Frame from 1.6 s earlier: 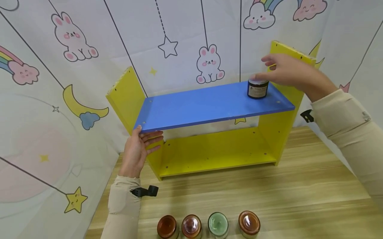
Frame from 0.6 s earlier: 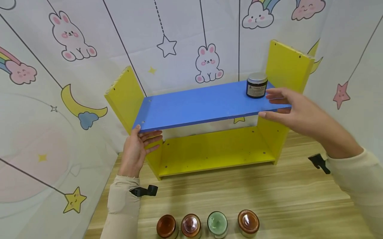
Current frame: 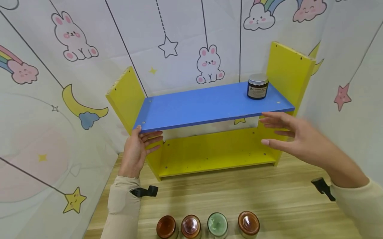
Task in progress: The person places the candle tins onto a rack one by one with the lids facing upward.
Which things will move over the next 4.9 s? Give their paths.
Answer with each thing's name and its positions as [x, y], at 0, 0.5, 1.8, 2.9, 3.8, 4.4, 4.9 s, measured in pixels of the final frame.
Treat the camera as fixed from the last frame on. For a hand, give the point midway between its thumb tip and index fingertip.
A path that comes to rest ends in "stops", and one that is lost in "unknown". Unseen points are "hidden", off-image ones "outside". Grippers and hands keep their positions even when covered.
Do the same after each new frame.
right hand: [257, 128] [255, 146] [250, 168] [245, 183] [244, 193] [240, 203] [237, 207]

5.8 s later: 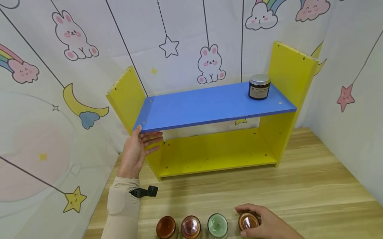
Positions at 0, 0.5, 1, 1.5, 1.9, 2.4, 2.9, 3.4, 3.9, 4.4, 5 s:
amber glass candle jar with silver lid: [249, 224] [249, 225] [249, 225] [249, 225] [247, 224] [249, 221] [251, 219] [253, 218] [256, 217] stops
right hand: [235, 216] [238, 218] [241, 218] [241, 220] [240, 219] [240, 216] [245, 213] [249, 210] [254, 210] stops

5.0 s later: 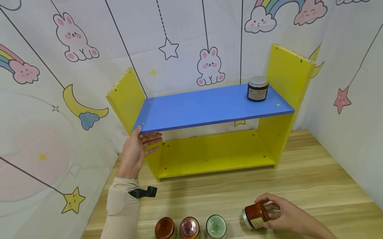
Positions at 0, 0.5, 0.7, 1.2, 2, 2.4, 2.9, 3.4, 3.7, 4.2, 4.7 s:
right hand: [255, 210] [254, 211] [254, 211] [251, 210] [248, 209] stops

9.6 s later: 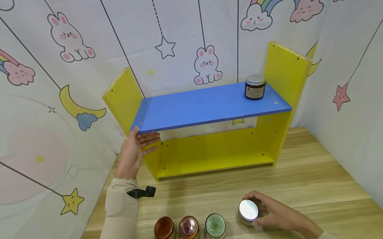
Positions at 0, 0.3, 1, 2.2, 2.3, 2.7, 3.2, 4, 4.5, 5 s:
amber glass candle jar with silver lid: [248, 212] [249, 213] [248, 212] [248, 212] [248, 212] [247, 210] [247, 203] [245, 193] [244, 187] [244, 178]
right hand: [244, 209] [243, 208] [243, 207] [244, 209] [243, 208] [243, 204] [243, 198] [241, 186] [240, 180] [239, 171]

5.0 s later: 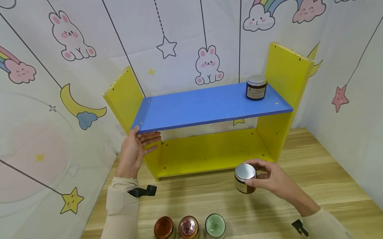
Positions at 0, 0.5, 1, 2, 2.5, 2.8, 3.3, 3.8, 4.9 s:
amber glass candle jar with silver lid: [245, 179] [243, 169] [243, 159] [243, 138] [240, 129] [238, 122] [237, 112] [234, 109] [235, 104]
right hand: [240, 172] [239, 163] [239, 153] [239, 131] [236, 121] [234, 115] [232, 106] [229, 101] [227, 97]

